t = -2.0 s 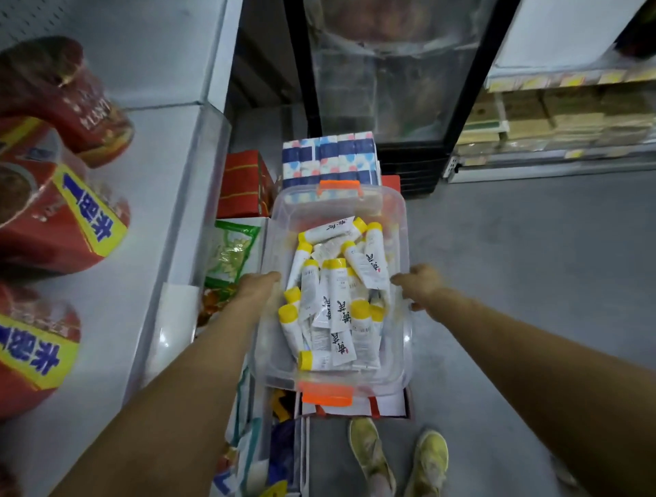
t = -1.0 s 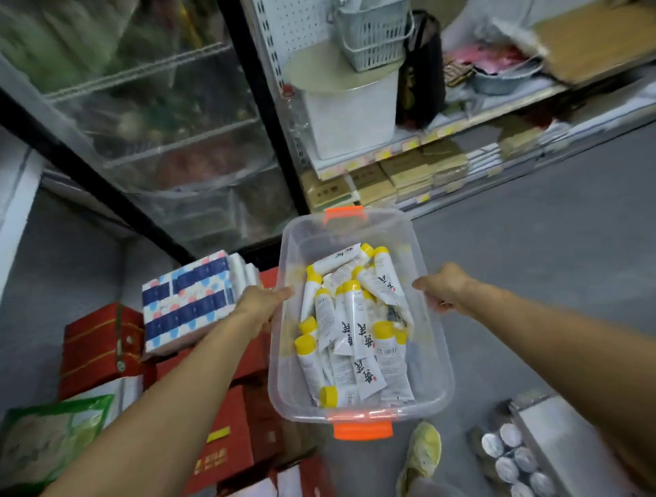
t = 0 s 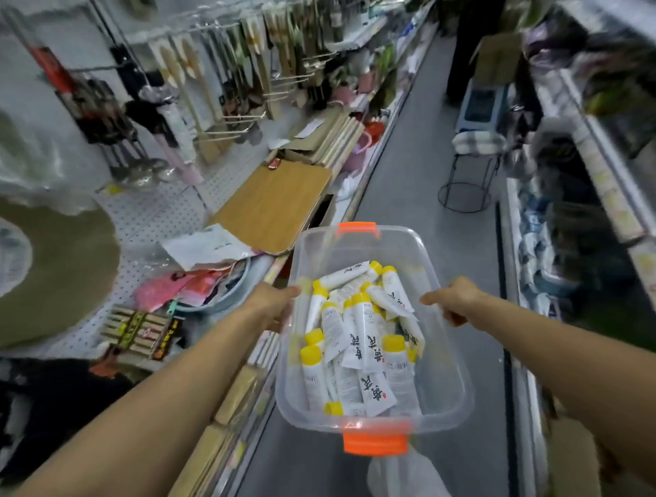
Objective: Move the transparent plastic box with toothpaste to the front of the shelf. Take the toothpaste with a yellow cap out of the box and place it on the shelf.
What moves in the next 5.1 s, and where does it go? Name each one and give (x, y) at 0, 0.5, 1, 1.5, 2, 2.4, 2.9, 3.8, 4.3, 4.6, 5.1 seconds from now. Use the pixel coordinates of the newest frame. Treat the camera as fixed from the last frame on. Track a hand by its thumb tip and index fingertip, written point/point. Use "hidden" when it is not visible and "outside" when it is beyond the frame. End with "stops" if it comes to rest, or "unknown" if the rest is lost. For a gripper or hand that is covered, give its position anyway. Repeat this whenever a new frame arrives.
clear plastic box with orange latches: (371, 330) (422, 159) (452, 95) (486, 71) (496, 74) (498, 83) stops
white toothpaste tube with yellow cap: (387, 301) (387, 301) (387, 301) (387, 301) (387, 301) (387, 301) (387, 301) (514, 91) (537, 42) (546, 8) outside
white toothpaste tube with yellow cap: hidden hidden hidden hidden hidden (497, 109) (497, 109) (500, 107) (519, 55) (536, 30) outside
left hand: (300, 286)/(288, 302) (381, 152)/(372, 158) (429, 91)/(417, 101) (467, 76)/(461, 81) (493, 82)/(488, 80) (498, 93)/(496, 90) (499, 97)/(505, 99) (497, 101)/(500, 100) (514, 53)/(513, 53) (527, 30)/(535, 34) outside
right hand: (422, 302)/(441, 300) (461, 162)/(476, 162) (486, 109)/(497, 103) (514, 89)/(521, 86) (510, 103)/(511, 101) (500, 109)/(500, 110) (509, 101)/(515, 102) (511, 99)/(519, 102) (542, 50)/(537, 54) (553, 15)/(544, 21) outside/(553, 1)

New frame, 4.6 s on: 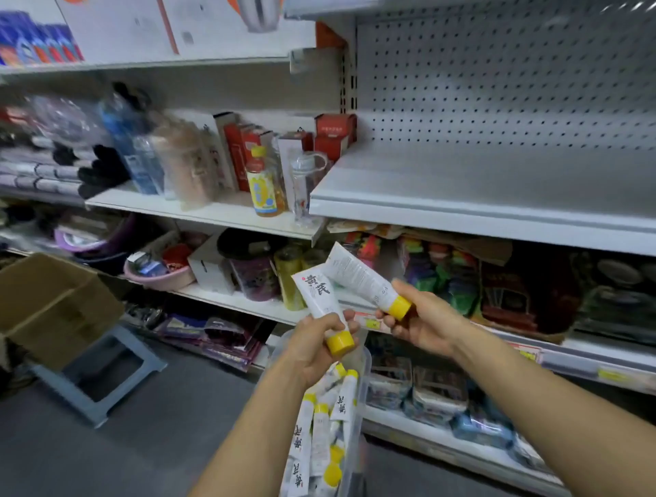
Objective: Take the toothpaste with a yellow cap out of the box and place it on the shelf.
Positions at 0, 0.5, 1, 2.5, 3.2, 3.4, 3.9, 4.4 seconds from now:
white toothpaste tube with yellow cap: (366, 281) (356, 252) (395, 173) (360, 120) (369, 135) stops
white toothpaste tube with yellow cap: (323, 307) (316, 218) (326, 161) (319, 143) (409, 131) stops
left hand: (343, 330)/(349, 317) (325, 251)/(328, 223) (341, 187)/(328, 164) (325, 140)/(326, 139) (369, 158)/(345, 138) (375, 166)/(350, 142) (375, 157)/(357, 137) (377, 160)/(354, 137)
right hand: (391, 282)/(376, 300) (341, 264)/(346, 259) (352, 189)/(369, 167) (333, 149)/(346, 145) (393, 152)/(407, 143) (395, 156)/(408, 147) stops

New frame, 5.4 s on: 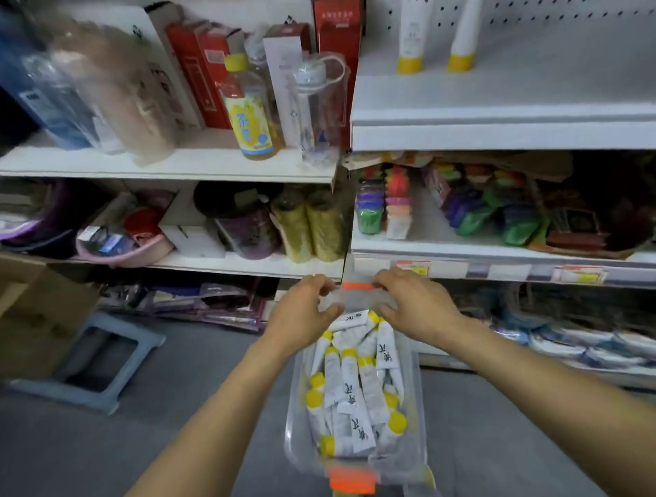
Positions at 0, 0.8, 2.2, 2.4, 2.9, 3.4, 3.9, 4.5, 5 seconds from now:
white toothpaste tube with yellow cap: hidden hidden (345, 176) (394, 80) outside outside outside stops
white toothpaste tube with yellow cap: hidden hidden (295, 187) (324, 112) (436, 4) (456, 5) (463, 8) outside outside
left hand: (343, 304)/(334, 288) (339, 355)/(319, 346) (312, 204)/(316, 197) (346, 125)/(350, 116) (467, 19)/(443, 14) (484, 22)/(461, 5) (496, 27)/(480, 4) (559, 22)/outside (522, 49)/(509, 37)
right hand: (377, 300)/(371, 280) (358, 368)/(365, 356) (353, 180)/(340, 208) (391, 119)/(372, 134) (524, 30)/(526, 6) (514, 46)/(520, 23) (542, 39)/(562, 20) (522, 51)/(513, 32) (592, 38)/(606, 16)

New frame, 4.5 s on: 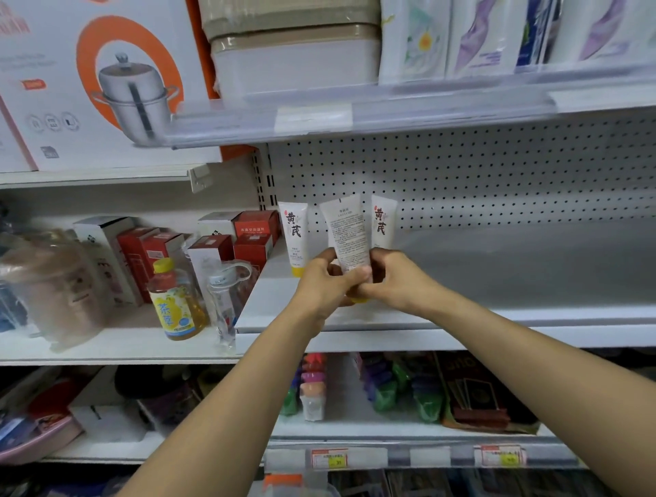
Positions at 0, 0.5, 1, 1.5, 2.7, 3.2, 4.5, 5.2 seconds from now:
white toothpaste tube with yellow cap: (350, 244) (433, 229) (429, 231) (431, 232) hidden hidden hidden (430, 231)
white toothpaste tube with yellow cap: outside outside outside outside outside outside outside (248, 464)
white toothpaste tube with yellow cap: outside outside outside outside outside outside outside (199, 480)
left hand: (367, 270)/(363, 252) (363, 274)/(356, 263) (359, 267)/(356, 261) (358, 272)/(354, 265) outside outside outside (215, 492)/(224, 484)
right hand: (346, 289)/(347, 269) (416, 262)/(424, 247) (413, 262)/(422, 248) (414, 263)/(432, 250) outside outside outside (250, 457)/(253, 470)

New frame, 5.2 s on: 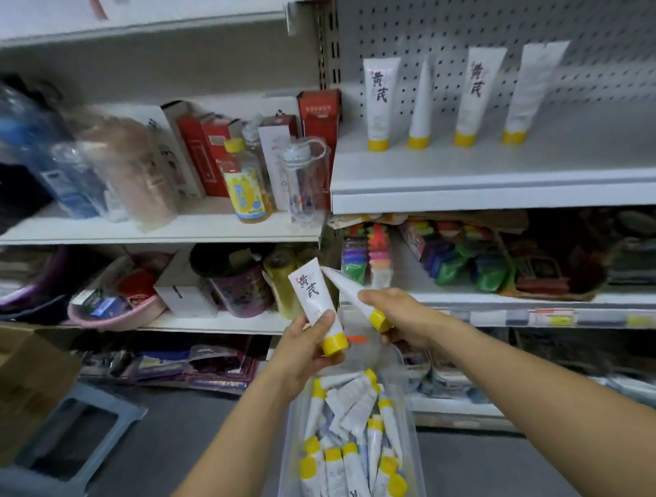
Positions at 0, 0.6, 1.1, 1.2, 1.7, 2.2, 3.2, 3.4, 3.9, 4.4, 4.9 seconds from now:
white toothpaste tube with yellow cap: (356, 297) (485, 148) (617, 77) (605, 81) (581, 88) (587, 86) stops
white toothpaste tube with yellow cap: (319, 305) (441, 157) (537, 98) (539, 96) (539, 100) (554, 90) (632, 88) (629, 88) (637, 86) stops
left hand: (333, 314)/(332, 315) (459, 171)/(433, 167) (558, 106)/(518, 111) (557, 105)/(520, 111) (557, 106)/(525, 112) (579, 100)/(536, 92) (576, 127)/(558, 123) (570, 128)/(551, 124) (558, 137)/(543, 128) (435, 237)/(427, 221) (339, 413)/(333, 406)
right hand: (356, 293)/(355, 306) (482, 163)/(487, 172) (585, 116)/(592, 98) (578, 118)/(585, 98) (559, 120)/(566, 99) (566, 143)/(565, 117) (608, 125)/(623, 105) (605, 127)/(621, 106) (649, 120)/(655, 107) (496, 253)/(496, 233) (375, 420)/(369, 408)

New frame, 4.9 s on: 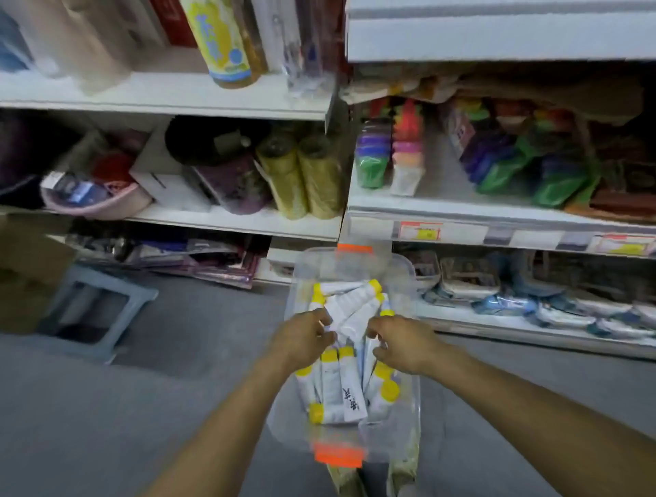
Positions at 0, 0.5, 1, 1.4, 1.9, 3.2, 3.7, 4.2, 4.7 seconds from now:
white toothpaste tube with yellow cap: (351, 384) (351, 384) (357, 389) (364, 327) (396, 245) outside outside outside hidden
white toothpaste tube with yellow cap: (331, 381) (331, 381) (328, 369) (318, 344) (331, 247) outside outside outside outside
left hand: (336, 334)/(330, 325) (334, 365)/(335, 345) (327, 378)/(327, 347) (311, 333)/(294, 354) (354, 284)/(351, 260) outside outside outside outside
right hand: (375, 344)/(370, 330) (341, 360)/(350, 346) (340, 372)/(353, 360) (378, 308)/(394, 320) (393, 272)/(388, 261) outside outside outside outside

